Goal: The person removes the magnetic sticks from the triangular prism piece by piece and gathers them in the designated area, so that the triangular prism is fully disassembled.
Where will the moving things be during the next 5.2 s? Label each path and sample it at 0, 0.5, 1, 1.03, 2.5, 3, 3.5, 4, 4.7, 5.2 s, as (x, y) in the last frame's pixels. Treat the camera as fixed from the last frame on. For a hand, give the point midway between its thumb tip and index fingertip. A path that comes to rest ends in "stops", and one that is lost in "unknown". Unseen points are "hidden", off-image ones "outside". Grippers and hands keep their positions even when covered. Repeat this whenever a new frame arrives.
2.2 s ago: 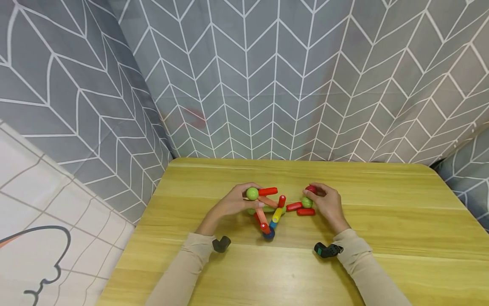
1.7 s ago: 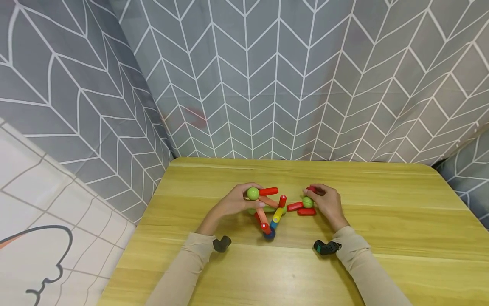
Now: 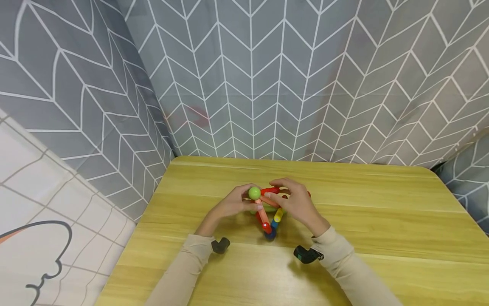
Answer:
short red magnetic stick: (270, 191) (270, 191) (270, 192) (270, 192) (269, 191) (270, 191) (277, 186) (296, 188) (300, 210) (302, 218)
right hand: (265, 191) (259, 194) (258, 195) (258, 195) (259, 194) (262, 191) (268, 186) (288, 188) (294, 212) (295, 220)

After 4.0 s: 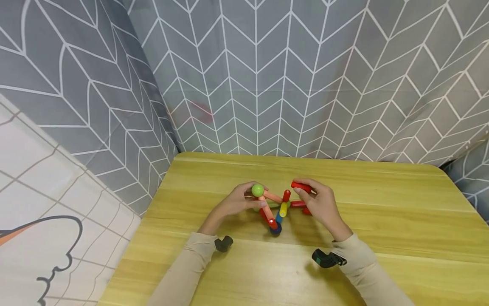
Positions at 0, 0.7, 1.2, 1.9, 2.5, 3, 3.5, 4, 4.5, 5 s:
short red magnetic stick: (301, 186) (304, 208) (306, 215) (307, 218) stops
long yellow magnetic stick: (283, 209) (282, 205) (282, 205) (283, 202) (282, 201) (283, 201) (281, 200) (282, 199) (286, 201) (287, 201)
right hand: (292, 186) (298, 210) (299, 218) (301, 219) (305, 217) (307, 216) (305, 210) (293, 203) (266, 197) (252, 200)

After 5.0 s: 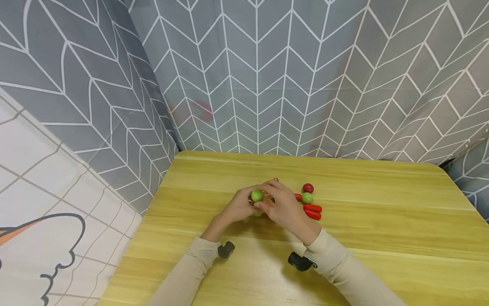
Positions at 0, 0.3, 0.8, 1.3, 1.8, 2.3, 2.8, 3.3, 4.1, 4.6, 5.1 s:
green magnetic ball: (257, 196) (257, 196) (256, 197) (256, 197) (256, 197) (257, 197) (258, 193) (258, 193) (266, 186) (291, 184) (310, 186)
magnetic stick prism structure: (267, 204) (264, 205) (258, 210) (258, 210) (258, 210) (259, 211) (264, 214) (265, 214) (268, 211) stops
right hand: (253, 198) (251, 199) (250, 199) (251, 199) (251, 200) (251, 200) (251, 196) (251, 194) (259, 188) (285, 184) (305, 186)

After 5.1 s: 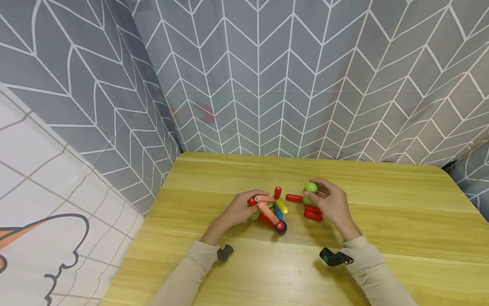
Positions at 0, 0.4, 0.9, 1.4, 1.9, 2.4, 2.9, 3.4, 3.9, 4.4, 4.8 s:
green magnetic ball: (311, 188) (318, 191) (321, 196) (321, 199) stops
right hand: (306, 187) (314, 190) (317, 194) (317, 196) (317, 198) (317, 199) (321, 192) (296, 196) (283, 208) (280, 210) (284, 208)

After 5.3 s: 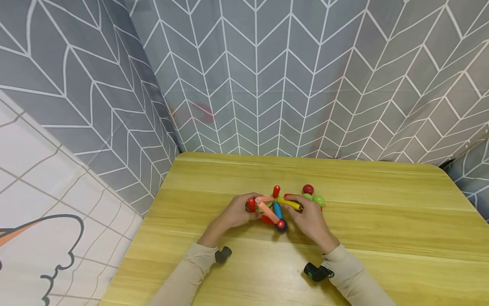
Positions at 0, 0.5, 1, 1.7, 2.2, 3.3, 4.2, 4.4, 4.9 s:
long yellow magnetic stick: (290, 203) (291, 202) (291, 203) (290, 202) (292, 203) (307, 214) (305, 222) stops
right hand: (283, 203) (284, 202) (284, 202) (283, 201) (285, 201) (303, 213) (304, 221) (305, 221) (307, 219)

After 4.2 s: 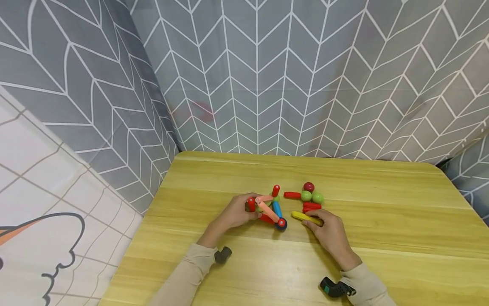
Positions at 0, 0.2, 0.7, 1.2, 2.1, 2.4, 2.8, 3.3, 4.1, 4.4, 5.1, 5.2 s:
long pink magnetic stick: (269, 212) (269, 212) (269, 212) (269, 212) (271, 206) (274, 207) (272, 205) (283, 203) (303, 207) (307, 214) (309, 220) (309, 220)
right hand: (303, 219) (304, 219) (307, 217) (293, 207) (264, 205) (271, 202) (266, 205) (279, 196) (299, 206) (299, 217) (298, 221) (298, 221)

